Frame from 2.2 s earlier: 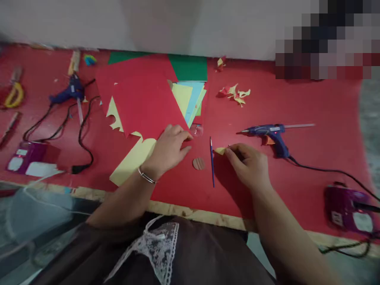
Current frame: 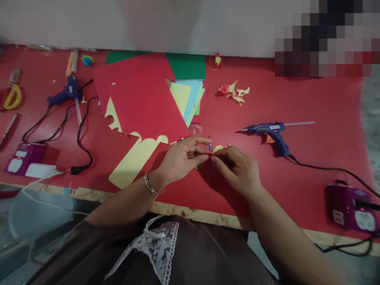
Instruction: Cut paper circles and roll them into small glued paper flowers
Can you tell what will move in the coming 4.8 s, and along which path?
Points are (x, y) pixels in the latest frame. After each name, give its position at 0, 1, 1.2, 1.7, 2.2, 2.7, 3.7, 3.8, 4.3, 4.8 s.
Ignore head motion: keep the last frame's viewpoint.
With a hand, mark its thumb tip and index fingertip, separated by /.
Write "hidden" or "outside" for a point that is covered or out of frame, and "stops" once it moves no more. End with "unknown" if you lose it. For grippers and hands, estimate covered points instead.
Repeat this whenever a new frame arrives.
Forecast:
left hand: (209, 157)/(210, 145) (210, 157)/(206, 162) (211, 157)/(207, 161) (212, 156)/(206, 160) (209, 162)/(205, 164) (198, 158)/(194, 160) (206, 156)/(205, 156) (207, 157)/(206, 157) (213, 162)/(213, 159) (213, 161)/(215, 158)
right hand: (213, 157)/(215, 159) (213, 158)/(217, 164) (213, 159)/(218, 164) (218, 158)/(219, 162) (215, 159)/(216, 165) (218, 159)/(222, 165) (214, 165)/(208, 162) (214, 165)/(207, 162) (215, 162)/(214, 164) (214, 161)/(216, 164)

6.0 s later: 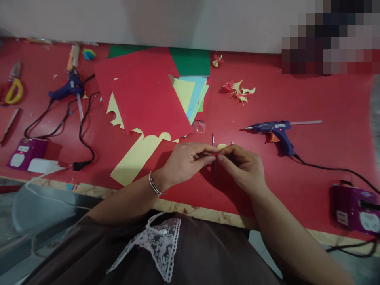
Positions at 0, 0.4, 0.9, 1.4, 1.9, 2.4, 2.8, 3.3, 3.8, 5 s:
small red paper circle: (216, 155) (216, 156) (217, 160) (216, 158) (215, 160) (217, 155) (236, 142) (234, 142) (227, 149) (217, 152)
small yellow paper circle: (221, 146) (221, 146) (221, 146) (221, 146) (221, 146) (221, 146) (221, 146) (225, 145) (218, 150) (214, 155)
left hand: (216, 159)/(220, 155) (216, 162)/(218, 153) (217, 164)/(218, 159) (218, 166)/(217, 152) (217, 166)/(216, 157) (216, 161)/(214, 152) (213, 152)/(214, 146) (218, 146)/(223, 148) (212, 154)/(216, 153) (215, 154)/(213, 146)
right hand: (218, 156)/(218, 158) (218, 155)/(219, 160) (217, 158)/(220, 163) (219, 156)/(222, 162) (218, 157)/(223, 165) (221, 156)/(223, 163) (241, 143)/(240, 148) (239, 144)/(239, 148) (227, 153)/(227, 155) (220, 157)/(216, 153)

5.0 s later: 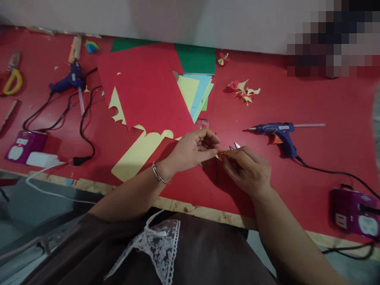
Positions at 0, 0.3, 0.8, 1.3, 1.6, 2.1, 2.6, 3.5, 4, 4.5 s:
small red paper circle: (221, 151) (221, 152) (220, 151) (221, 155) (222, 154) (222, 150) (220, 150) (221, 147) (220, 145) (218, 142)
small yellow paper circle: (218, 154) (219, 153) (223, 147) (224, 150) (224, 148) (222, 148) (221, 148) (226, 140) (225, 137) (221, 135)
left hand: (219, 153)/(217, 145) (218, 149)/(215, 145) (220, 146)/(215, 144) (225, 148)/(218, 146) (225, 154)/(218, 143) (222, 153)/(216, 144) (221, 153)/(216, 144) (224, 146)/(221, 140) (221, 144)/(222, 137) (215, 141)/(220, 135)

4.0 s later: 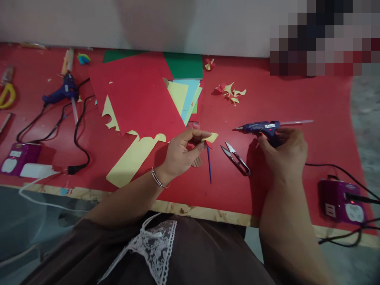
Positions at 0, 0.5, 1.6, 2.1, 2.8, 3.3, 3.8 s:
small yellow paper circle: (211, 138) (208, 136) (209, 137) (208, 136) (207, 134) stops
blue hot glue gun: (260, 127) (259, 126) (247, 129) stops
left hand: (209, 144)/(210, 138) (205, 142)/(208, 136) (206, 145)/(207, 138) (205, 144)/(206, 137) (204, 142)/(204, 134) stops

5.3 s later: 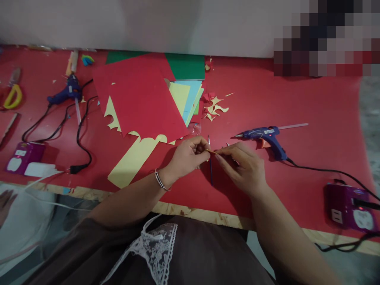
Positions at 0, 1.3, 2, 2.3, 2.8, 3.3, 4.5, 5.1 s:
left hand: (210, 156)/(208, 153) (216, 153)/(210, 154) (218, 149)/(212, 155) (218, 147)/(211, 149) (218, 148)/(211, 148) (218, 150)/(211, 148) (221, 154)/(210, 150) (218, 157)/(211, 146)

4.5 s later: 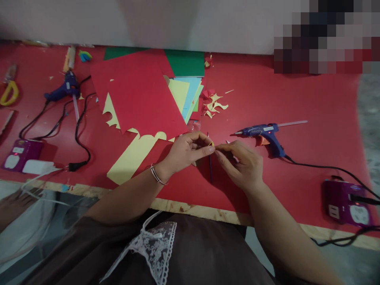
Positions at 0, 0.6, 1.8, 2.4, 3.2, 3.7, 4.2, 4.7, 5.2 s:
small yellow paper circle: (214, 146) (214, 148) (211, 152) (215, 155) (217, 146) (216, 147) (211, 149) stops
blue hot glue gun: (264, 132) (264, 132) (264, 132) (264, 132) (264, 132) (261, 130) (249, 129) (245, 131) (243, 131)
left hand: (220, 150)/(210, 147) (218, 153)/(210, 143) (211, 157)/(217, 150) (214, 160)/(221, 156) (208, 154)/(212, 151) (208, 150)/(210, 153) (201, 152)/(205, 154) stops
right hand: (217, 152)/(214, 152) (218, 153)/(215, 152) (220, 153)/(219, 157) (224, 151)/(224, 156) (260, 138)/(268, 139) (257, 142)/(274, 138) (251, 144)/(265, 138) (247, 144)/(260, 144) (247, 145)/(260, 146)

